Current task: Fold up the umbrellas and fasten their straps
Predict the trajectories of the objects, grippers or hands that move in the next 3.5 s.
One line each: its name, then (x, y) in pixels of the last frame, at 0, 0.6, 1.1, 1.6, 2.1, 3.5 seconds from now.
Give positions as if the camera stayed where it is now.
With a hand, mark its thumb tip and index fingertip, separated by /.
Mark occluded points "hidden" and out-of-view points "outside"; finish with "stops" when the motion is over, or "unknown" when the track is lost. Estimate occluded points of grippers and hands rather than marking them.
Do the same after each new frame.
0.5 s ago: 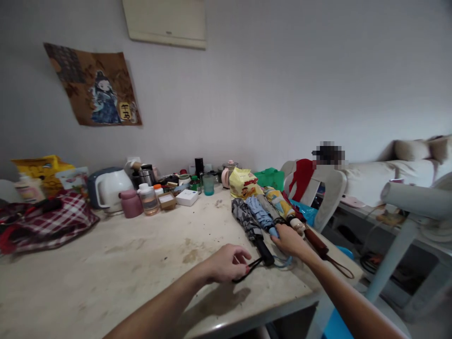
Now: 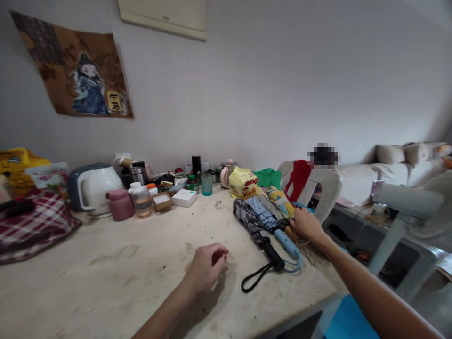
yellow, green and blue patterned umbrella: (284, 205) (284, 206) (218, 204) (191, 215) (206, 199) (202, 133)
left hand: (224, 256)/(229, 257) (223, 258)/(229, 259) (200, 222)/(203, 219) (181, 215)/(184, 225) (174, 213)/(173, 224) (210, 196)/(222, 192)
right hand: (292, 219)/(295, 215) (288, 218)/(290, 219) (235, 237)/(231, 227) (207, 242)/(210, 222) (223, 226)/(217, 239) (216, 176)/(222, 177)

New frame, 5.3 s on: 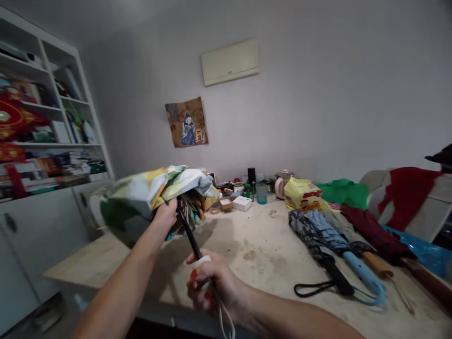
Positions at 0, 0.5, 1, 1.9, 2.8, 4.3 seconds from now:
grey camouflage umbrella: (313, 241) (313, 241) (313, 241) (312, 236) (258, 202) (268, 197)
yellow, green and blue patterned umbrella: (161, 201) (156, 214) (153, 221) (154, 231) stops
right hand: (200, 283)/(195, 258) (223, 307)/(208, 282) (301, 238)/(299, 234) (317, 252)/(317, 248) (266, 241)/(266, 229) (286, 222)/(293, 219)

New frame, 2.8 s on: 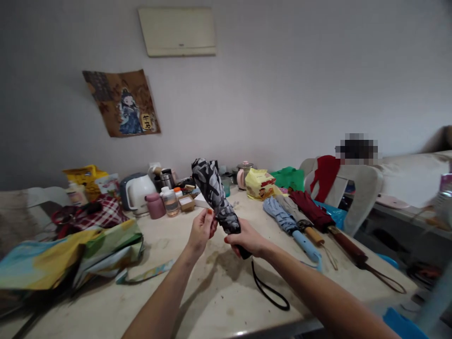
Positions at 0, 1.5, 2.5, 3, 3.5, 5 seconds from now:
grey camouflage umbrella: (218, 200) (229, 192) (208, 157) (195, 135) (224, 130) (219, 157)
left hand: (213, 210)/(212, 220) (166, 220)/(181, 212) unknown
right hand: (227, 242)/(228, 229) (247, 215)/(253, 211) (223, 234)/(229, 225) (209, 240)/(222, 233) (226, 242)/(230, 238) (214, 228)/(222, 225)

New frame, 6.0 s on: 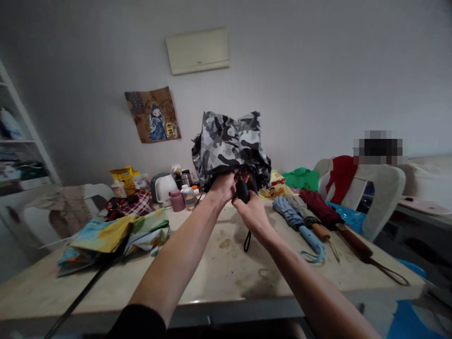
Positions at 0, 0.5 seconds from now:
left hand: (242, 166)/(240, 165) (244, 181)/(250, 179)
right hand: (234, 199)/(238, 199) (238, 203)/(245, 206)

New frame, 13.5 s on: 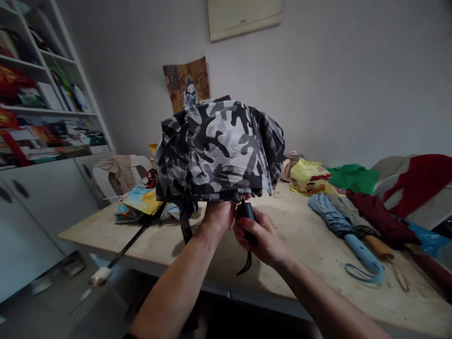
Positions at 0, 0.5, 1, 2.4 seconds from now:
grey camouflage umbrella: (222, 155) (227, 163) (234, 165) (253, 158)
right hand: (240, 219)/(240, 219) (238, 215)/(242, 217) (239, 207)/(242, 209) (238, 221)/(248, 201)

